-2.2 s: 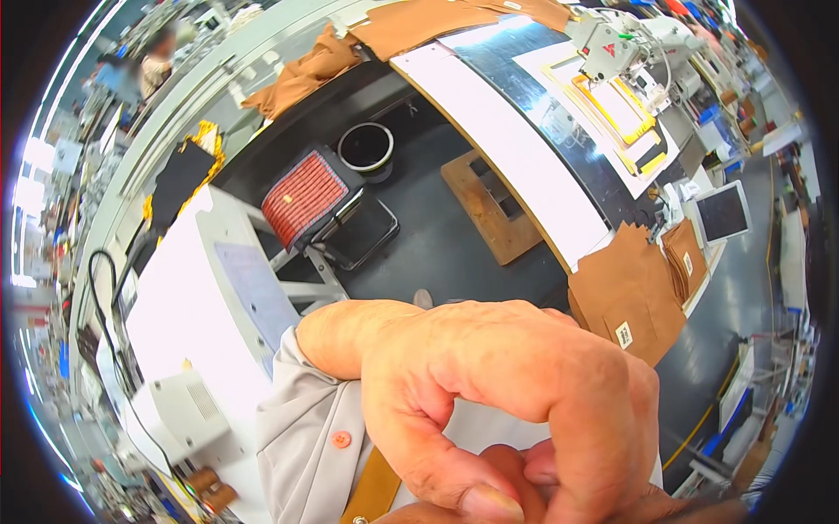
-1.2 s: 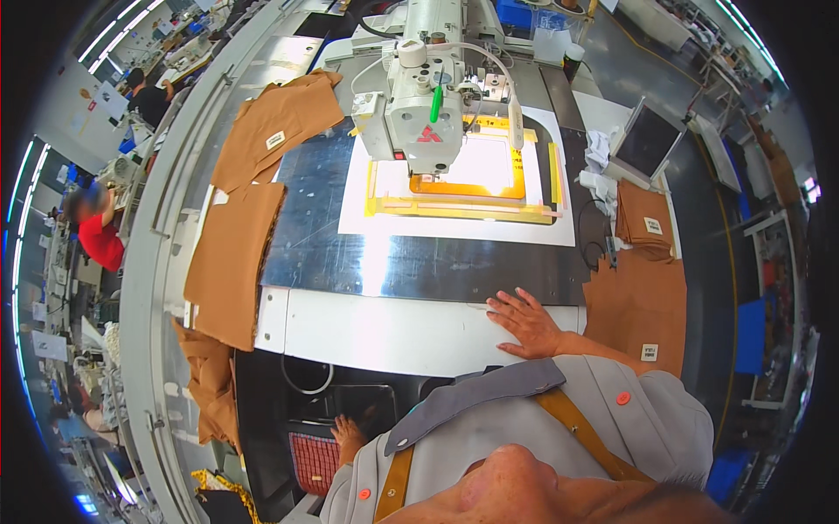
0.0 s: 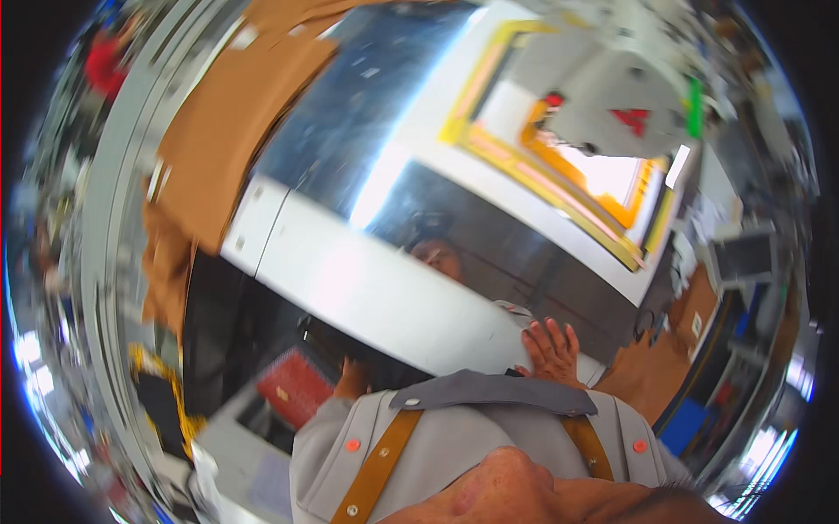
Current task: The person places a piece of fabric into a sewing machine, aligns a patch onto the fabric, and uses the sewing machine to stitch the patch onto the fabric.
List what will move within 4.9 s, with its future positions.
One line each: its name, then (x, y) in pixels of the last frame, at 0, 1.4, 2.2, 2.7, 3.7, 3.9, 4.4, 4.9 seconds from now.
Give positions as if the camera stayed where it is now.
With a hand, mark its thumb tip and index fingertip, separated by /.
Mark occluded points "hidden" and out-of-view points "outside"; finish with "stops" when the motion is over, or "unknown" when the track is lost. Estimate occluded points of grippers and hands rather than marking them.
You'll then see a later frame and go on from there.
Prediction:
metal-frame stool with red cushion: (299, 388) (351, 377) (347, 384) (343, 389) hidden hidden hidden hidden
left hand: (369, 377)/(377, 345) (391, 335)/(376, 331) (363, 312)/(363, 317) (338, 345)/(337, 350) (323, 318)/(322, 312) (327, 320)/(328, 313) (334, 287)/(336, 264) (325, 285)/(326, 272)
right hand: (514, 371)/(517, 342) (539, 336)/(531, 338) (554, 326)/(548, 321) (537, 296)/(527, 288) (511, 354)/(532, 322) (517, 348)/(532, 319) (517, 348)/(541, 330) (505, 347)/(527, 332)

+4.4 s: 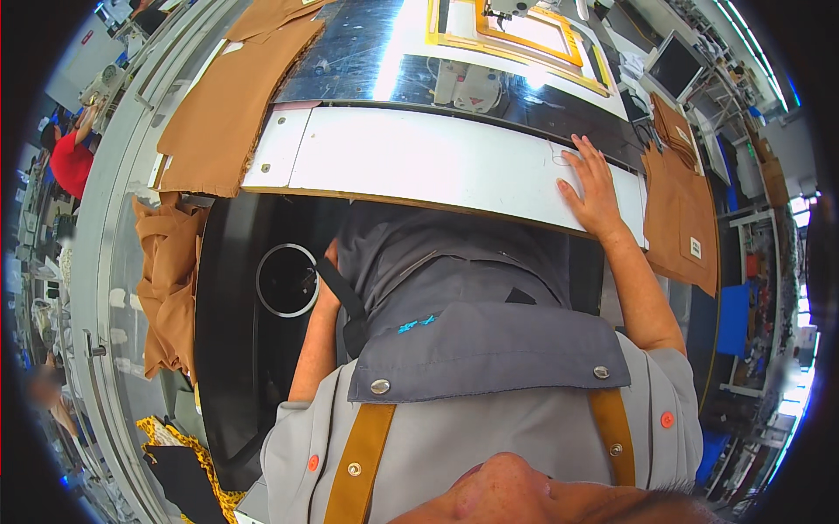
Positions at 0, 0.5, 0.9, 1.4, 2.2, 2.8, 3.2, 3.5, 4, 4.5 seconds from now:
left hand: (357, 260)/(351, 243) (347, 260)/(343, 252) (329, 272)/(324, 268) (319, 258)/(316, 260) (443, 72)/(448, 53) (456, 66)/(442, 43) stops
right hand: (560, 184)/(567, 155) (549, 180)/(557, 158) (541, 189)/(551, 163) (535, 193)/(541, 168) (561, 108)/(571, 82) (609, 76)/(614, 74) (609, 81)/(611, 80) (615, 78)/(616, 78) (611, 73)/(617, 78) (619, 73)/(620, 80)

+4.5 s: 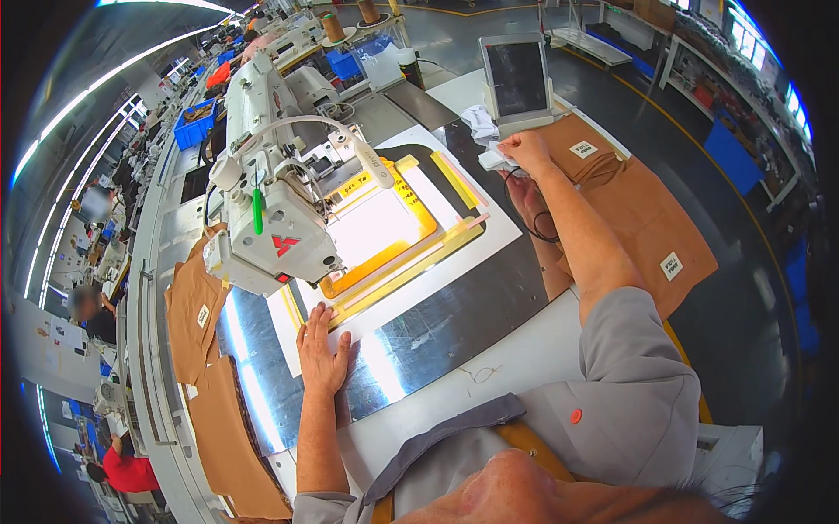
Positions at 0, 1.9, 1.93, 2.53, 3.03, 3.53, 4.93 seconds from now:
left hand: (348, 332)/(330, 311) (399, 312)/(383, 290) (409, 312)/(387, 287) (410, 298)/(363, 281) (407, 294)/(358, 278) (400, 290)/(351, 277) (241, 396)/(238, 395)
right hand: (494, 146)/(500, 148) (441, 273)/(421, 262) (441, 274)/(422, 262) (425, 291)/(419, 244) (424, 287)/(421, 242) (421, 280)/(420, 235) (445, 233)/(458, 194)

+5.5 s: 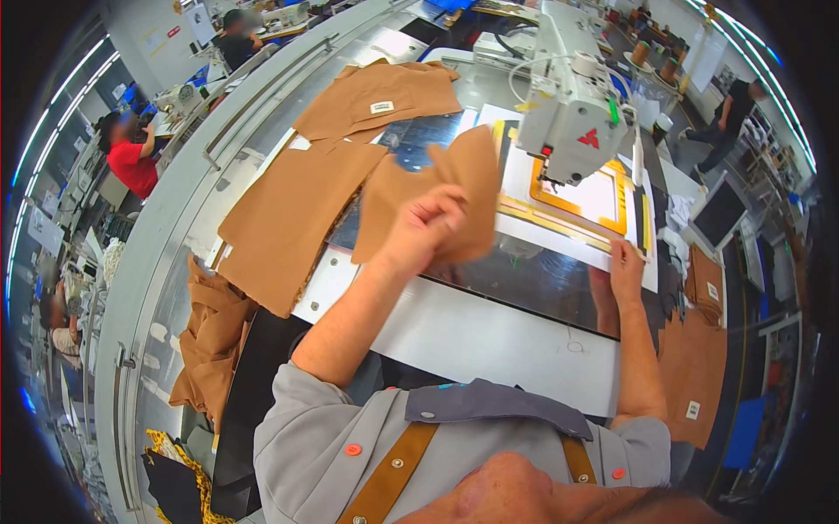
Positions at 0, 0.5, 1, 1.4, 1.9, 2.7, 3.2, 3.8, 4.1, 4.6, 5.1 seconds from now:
large brown fabric panel: (430, 203) (539, 331) (546, 323) (546, 289) (550, 244) (571, 208) (567, 201) (577, 200) stops
left hand: (450, 224)/(457, 218) (532, 352)/(551, 308) (496, 237)/(491, 233) (497, 201)/(483, 201) (497, 152)/(493, 151) (489, 190)/(482, 172) (493, 182)/(475, 180) (497, 222)/(501, 188) (493, 228)/(497, 194) (490, 224)/(496, 198) (485, 223)/(489, 197)
right hand: (610, 244)/(613, 242) (594, 301)/(606, 283) (615, 278)/(617, 275) (607, 241)/(612, 243) (607, 195)/(611, 199) (622, 213)/(629, 198) (614, 215)/(624, 196) (641, 199)/(650, 183) (621, 258)/(628, 233) (625, 271)/(634, 248) (629, 270)/(636, 254)

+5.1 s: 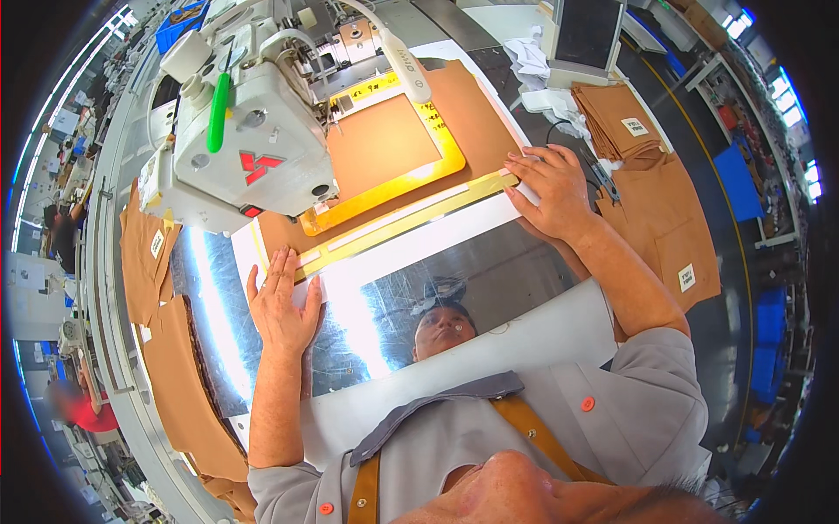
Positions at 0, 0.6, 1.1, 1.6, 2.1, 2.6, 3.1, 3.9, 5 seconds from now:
left hand: (308, 283)/(291, 253) (315, 273)/(292, 249) (315, 273)/(302, 251) (307, 267)/(294, 249) (307, 260)/(300, 248) (307, 262)/(299, 249) (301, 261)/(294, 251) (289, 266)/(279, 257) (329, 272)/(321, 257)
right hand: (513, 191)/(510, 163) (521, 177)/(519, 155) (517, 179)/(514, 159) (514, 175)/(512, 156) (517, 173)/(512, 155) (519, 171)/(513, 155) (515, 172)/(509, 155) (513, 165)/(516, 155) (577, 136)/(580, 137)

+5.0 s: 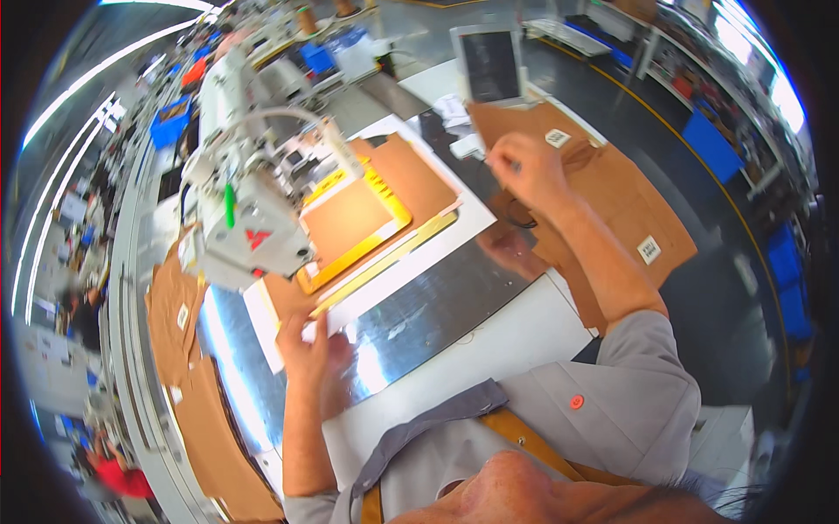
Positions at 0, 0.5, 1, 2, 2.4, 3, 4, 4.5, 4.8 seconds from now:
brown pocket patch with white label: (514, 135) (408, 304) (398, 261) (357, 217) (350, 226) (343, 233) (343, 238) (342, 234) (350, 227)
left hand: (325, 316)/(317, 306) (371, 295)/(349, 276) (380, 315)/(375, 299) (345, 282)/(332, 262) (338, 280)/(328, 262) (336, 282)/(325, 264) (302, 291)/(294, 277) (319, 292)/(308, 274) (350, 278)/(331, 254)
right hand: (492, 163)/(496, 162) (371, 275)/(369, 263) (359, 236)/(362, 232) (316, 202)/(319, 196) (309, 209)/(308, 205) (306, 212)/(300, 213) (307, 218)/(304, 214) (309, 216)/(306, 209) (315, 227)/(320, 209)

